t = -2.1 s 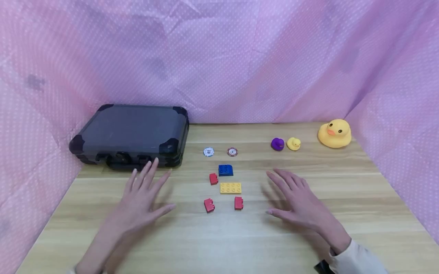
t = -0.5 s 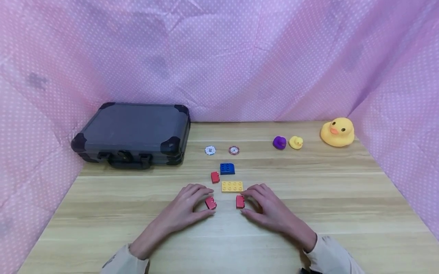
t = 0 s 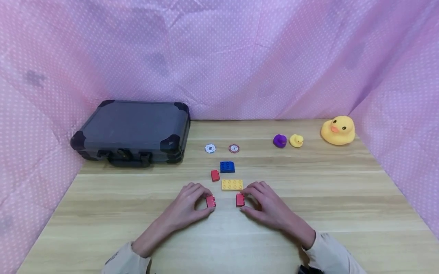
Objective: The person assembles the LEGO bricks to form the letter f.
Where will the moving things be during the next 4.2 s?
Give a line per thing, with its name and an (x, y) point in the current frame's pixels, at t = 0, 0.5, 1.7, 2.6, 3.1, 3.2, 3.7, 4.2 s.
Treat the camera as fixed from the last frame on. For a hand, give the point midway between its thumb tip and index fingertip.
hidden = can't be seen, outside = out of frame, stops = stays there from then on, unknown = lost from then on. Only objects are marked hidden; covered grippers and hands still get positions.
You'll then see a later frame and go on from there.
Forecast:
small red LEGO brick: (211, 202) (212, 201) (221, 199) stops
small red LEGO brick: (240, 200) (241, 200) (240, 200) (238, 200) (235, 200) (234, 200) (231, 198) (228, 196)
left hand: (211, 205) (214, 204) (222, 201) stops
right hand: (239, 204) (239, 204) (239, 203) (237, 204) (234, 204) (233, 203) (229, 202) (226, 201)

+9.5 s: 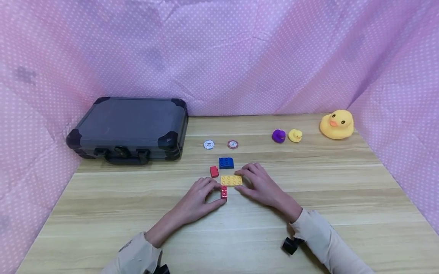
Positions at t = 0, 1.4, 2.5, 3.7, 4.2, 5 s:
long yellow LEGO brick: (231, 180) (231, 179) (227, 189) stops
right hand: (235, 183) (235, 184) (230, 194) stops

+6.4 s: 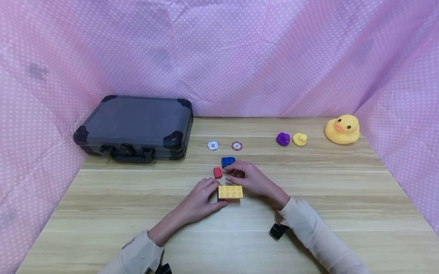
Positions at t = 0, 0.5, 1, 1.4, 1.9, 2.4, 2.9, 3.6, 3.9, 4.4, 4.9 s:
small red LEGO brick: (217, 173) (217, 173) (217, 173) (218, 173) (221, 175) (229, 172) (231, 174) (232, 180) (232, 184) (231, 187) (229, 187)
right hand: (223, 176) (221, 175) (219, 174) (218, 174) (220, 176) (228, 174) (232, 177) (233, 183) (232, 186) (230, 189) (228, 191)

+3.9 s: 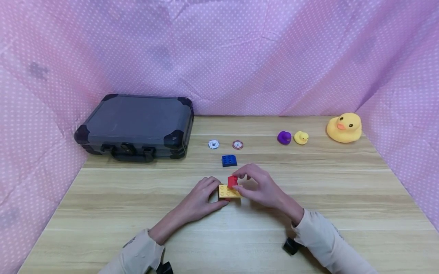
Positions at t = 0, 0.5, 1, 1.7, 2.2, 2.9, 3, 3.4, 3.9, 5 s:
right hand: (232, 185) (230, 188) (228, 190) (227, 190) (226, 191) (225, 191) (225, 191) (225, 192) (225, 192) (235, 166)

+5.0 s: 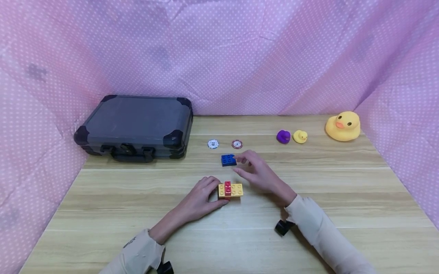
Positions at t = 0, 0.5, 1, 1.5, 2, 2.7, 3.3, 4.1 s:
blue LEGO brick: (228, 160) (228, 160) (229, 160) (229, 161) (231, 162) (233, 173) (233, 182) (233, 184)
right hand: (234, 166) (230, 160) (229, 161) (229, 162) (231, 164) (235, 175) (235, 185) (235, 187)

